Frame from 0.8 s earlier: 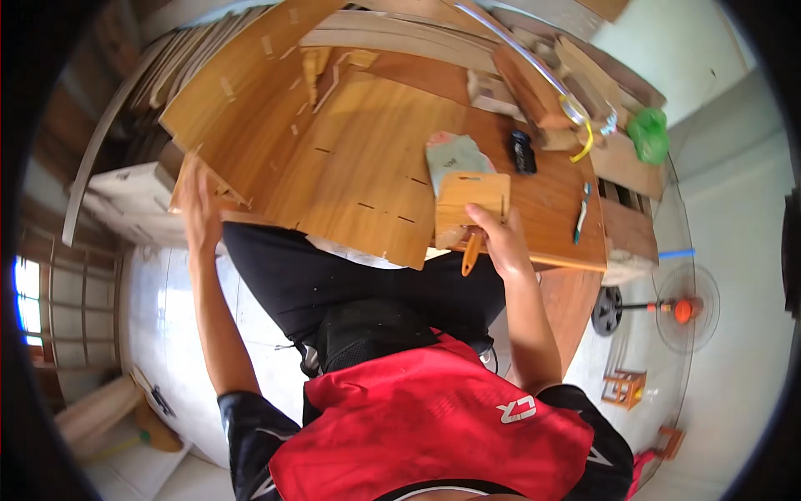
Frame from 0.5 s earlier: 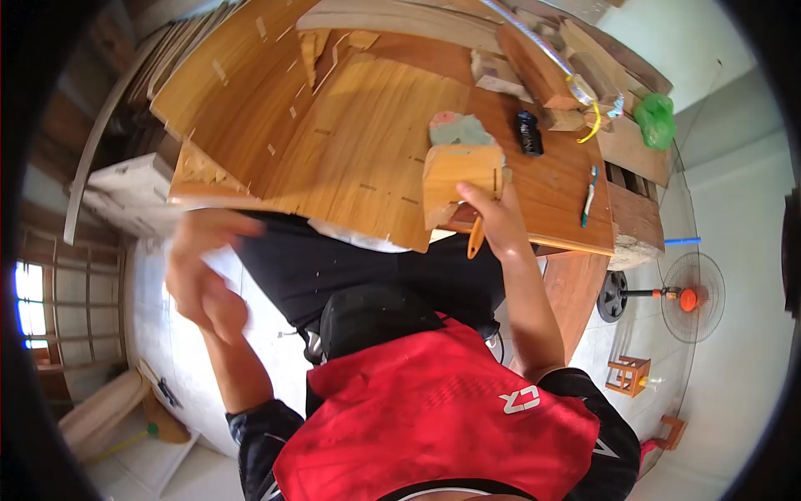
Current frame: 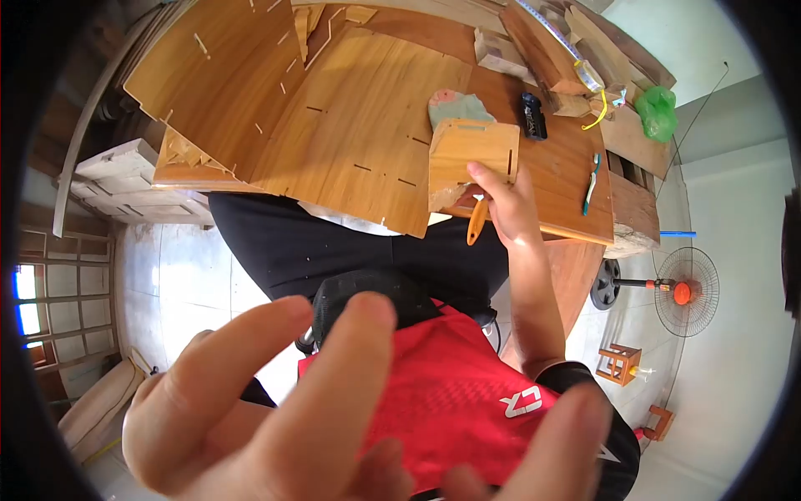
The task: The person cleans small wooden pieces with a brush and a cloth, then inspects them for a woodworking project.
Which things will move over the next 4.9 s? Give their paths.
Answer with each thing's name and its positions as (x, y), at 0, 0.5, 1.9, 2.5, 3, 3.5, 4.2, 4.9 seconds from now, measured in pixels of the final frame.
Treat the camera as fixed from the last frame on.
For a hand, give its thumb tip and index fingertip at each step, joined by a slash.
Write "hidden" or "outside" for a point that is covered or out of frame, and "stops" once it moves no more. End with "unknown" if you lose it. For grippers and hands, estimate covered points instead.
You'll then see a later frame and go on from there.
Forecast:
small slotted wooden panel: (472, 157) (461, 157) (404, 151) (398, 160) (395, 162) (394, 150) (385, 165) (186, 195)
left hand: (491, 454)/(472, 388) (446, 363)/(482, 338) (386, 155)/(369, 171) (379, 168)/(386, 164) (386, 163)/(372, 169) (377, 157)/(365, 160) (365, 165)/(384, 164) (169, 209)/(188, 197)
right hand: (472, 164)/(469, 148) (470, 161)/(458, 148) (410, 156)/(414, 162) (416, 165)/(412, 164) (405, 164)/(415, 163) (402, 152)/(406, 158) (444, 134)/(413, 171) (389, 196)/(402, 216)

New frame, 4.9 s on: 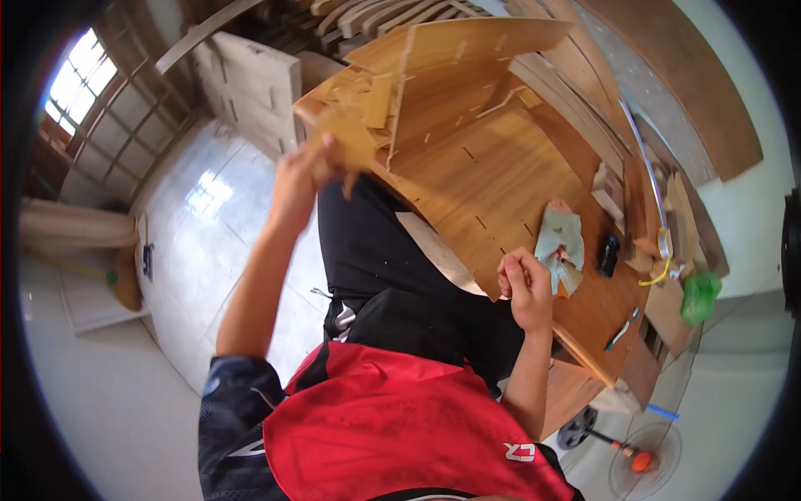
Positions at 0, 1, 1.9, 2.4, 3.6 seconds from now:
small slotted wooden panel: (347, 140) (342, 83) hidden hidden hidden
small plain wooden piece: (529, 98) (529, 98) (529, 98) (529, 101) (392, 49)
left hand: (327, 139)/(342, 143) (329, 63)/(335, 54) (354, 105)/(346, 89) (355, 95)/(343, 80) (346, 75)/(362, 63)
right hand: (506, 257)/(502, 276) (506, 277)/(506, 284) (551, 129)/(552, 128) (540, 112)/(541, 109) (455, 80)/(423, 27)

